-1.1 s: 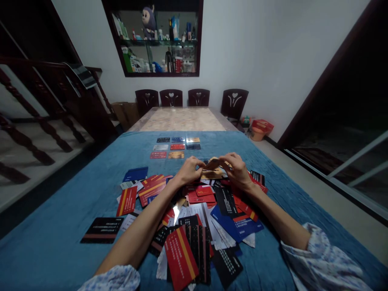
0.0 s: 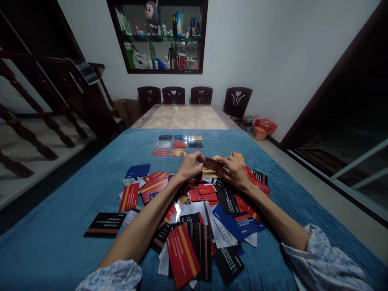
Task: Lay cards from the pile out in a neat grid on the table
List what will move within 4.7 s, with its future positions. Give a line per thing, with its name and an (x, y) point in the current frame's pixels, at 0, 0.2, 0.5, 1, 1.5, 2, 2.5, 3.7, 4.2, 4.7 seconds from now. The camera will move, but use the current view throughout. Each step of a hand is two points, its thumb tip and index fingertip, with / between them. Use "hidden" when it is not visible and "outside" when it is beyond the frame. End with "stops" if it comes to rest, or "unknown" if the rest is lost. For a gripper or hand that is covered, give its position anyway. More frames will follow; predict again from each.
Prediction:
gold card with black stripe: (212, 165) (212, 166) (210, 164) (210, 164) (211, 164) (211, 160) (205, 149) (196, 135) stops
left hand: (200, 164)/(204, 164) (200, 165)/(204, 164) (200, 166)/(206, 161) (200, 169)/(207, 162) (202, 167)/(207, 160) (200, 166)/(205, 159) (198, 158)/(199, 152) (190, 141)/(191, 139) stops
right hand: (219, 167)/(213, 162) (219, 166)/(212, 161) (219, 167)/(212, 161) (219, 169)/(212, 160) (217, 171)/(213, 157) (216, 167)/(215, 156) (213, 158)/(210, 150) (202, 141)/(200, 137) (200, 141)/(198, 138) (201, 142)/(198, 140)

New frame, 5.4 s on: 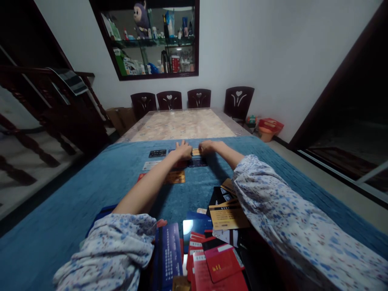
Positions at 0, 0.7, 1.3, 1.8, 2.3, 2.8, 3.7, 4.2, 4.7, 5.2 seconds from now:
black card with white text: (255, 273) (255, 273) (255, 273) (255, 273) (255, 273) (255, 273) (254, 251) (249, 231) (242, 217) (241, 215)
left hand: (188, 157)/(191, 155) (188, 157)/(190, 153) (186, 177)/(191, 171) (186, 199)/(193, 192) (223, 247)/(229, 235) (245, 290)/(287, 286) (248, 263)/(239, 247) (233, 241)/(238, 240) (221, 229)/(240, 212) (218, 230)/(236, 209)
right hand: (203, 155)/(201, 153) (209, 154)/(202, 148) (216, 169)/(209, 165) (218, 207)/(210, 204) (254, 247)/(242, 246) (258, 234)/(250, 233) (268, 273)/(253, 247) (267, 242)/(254, 236) (262, 229)/(248, 213) (260, 225)/(245, 211)

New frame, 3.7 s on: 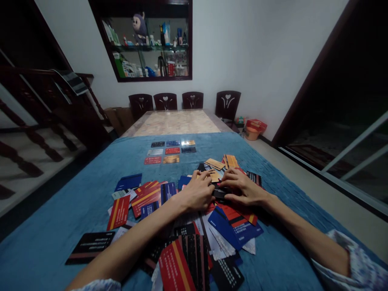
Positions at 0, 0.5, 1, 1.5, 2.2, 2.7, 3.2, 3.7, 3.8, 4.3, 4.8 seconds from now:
black card with white text: (221, 195) (219, 184) (215, 178) (215, 177) (214, 174) (211, 173) (206, 176) (200, 171) (197, 169) (181, 160) (173, 156)
left hand: (215, 197)/(212, 192) (207, 187)/(211, 187) (201, 183)/(213, 173) (200, 183)/(211, 172) (200, 180)/(209, 170) (199, 180)/(206, 167) (197, 183)/(201, 171) (189, 179)/(194, 169) (187, 178)/(190, 167) (171, 168)/(177, 158) (165, 163)/(169, 155)
right hand: (224, 197)/(218, 189) (225, 185)/(219, 184) (226, 182)/(218, 173) (224, 179)/(215, 172) (220, 180)/(214, 165) (217, 178)/(212, 164) (214, 183)/(207, 169) (207, 178)/(201, 166) (205, 176)/(198, 164) (190, 167)/(185, 158) (180, 163)/(177, 155)

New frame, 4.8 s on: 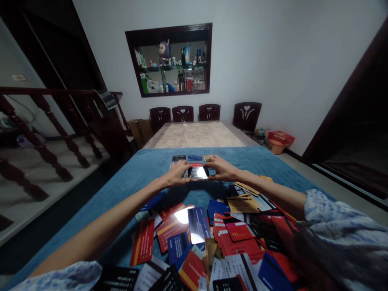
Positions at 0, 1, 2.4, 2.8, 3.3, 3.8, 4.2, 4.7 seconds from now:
black card with white text: (198, 172) (181, 159) stops
left hand: (190, 180)/(193, 170) (175, 165)/(178, 159) (173, 162)/(176, 160) stops
right hand: (207, 181)/(203, 171) (188, 166)/(188, 159) (185, 162)/(185, 158) (186, 162)/(184, 158) (187, 161)/(185, 159) (186, 160)/(183, 154) (183, 160)/(181, 159) (178, 173)/(177, 173)

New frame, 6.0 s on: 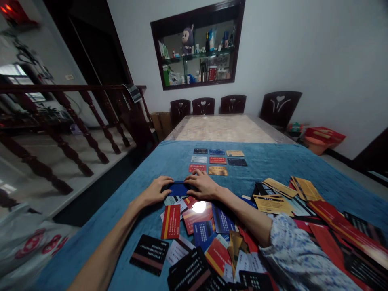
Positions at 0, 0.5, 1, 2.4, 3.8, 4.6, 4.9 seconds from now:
blue card with white text: (178, 188) (178, 189) (180, 187) (182, 180) (186, 178) stops
left hand: (170, 191)/(176, 184) (172, 190)/(177, 184) (174, 189)/(178, 187) (172, 183)/(177, 176) (175, 182)/(182, 176) (174, 181)/(177, 173) (175, 181)/(178, 173)
right hand: (187, 194)/(183, 185) (187, 194)/(183, 185) (187, 191)/(184, 186) (193, 180)/(188, 177) (190, 175)/(187, 175) (195, 181)/(187, 173) (195, 181)/(186, 171)

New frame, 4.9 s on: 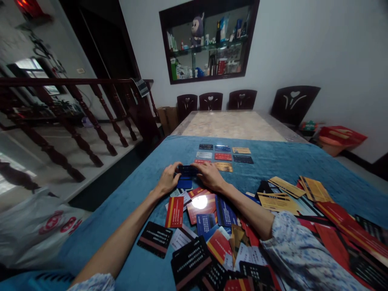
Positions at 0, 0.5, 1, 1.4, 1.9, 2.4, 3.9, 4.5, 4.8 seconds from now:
blue card with white text: (187, 171) (188, 170) (189, 169) (188, 169) (200, 164) (212, 157) (221, 147) stops
left hand: (179, 174)/(183, 167) (181, 176)/(185, 164) (182, 176)/(185, 163) (181, 175)/(185, 164) (192, 170)/(197, 161) (205, 162)/(210, 156) (216, 150)/(217, 147) stops
right hand: (199, 175)/(190, 165) (197, 177)/(192, 163) (197, 177)/(194, 163) (197, 176)/(195, 164) (209, 171)/(207, 162) (220, 164)/(218, 156) (228, 151)/(225, 146) stops

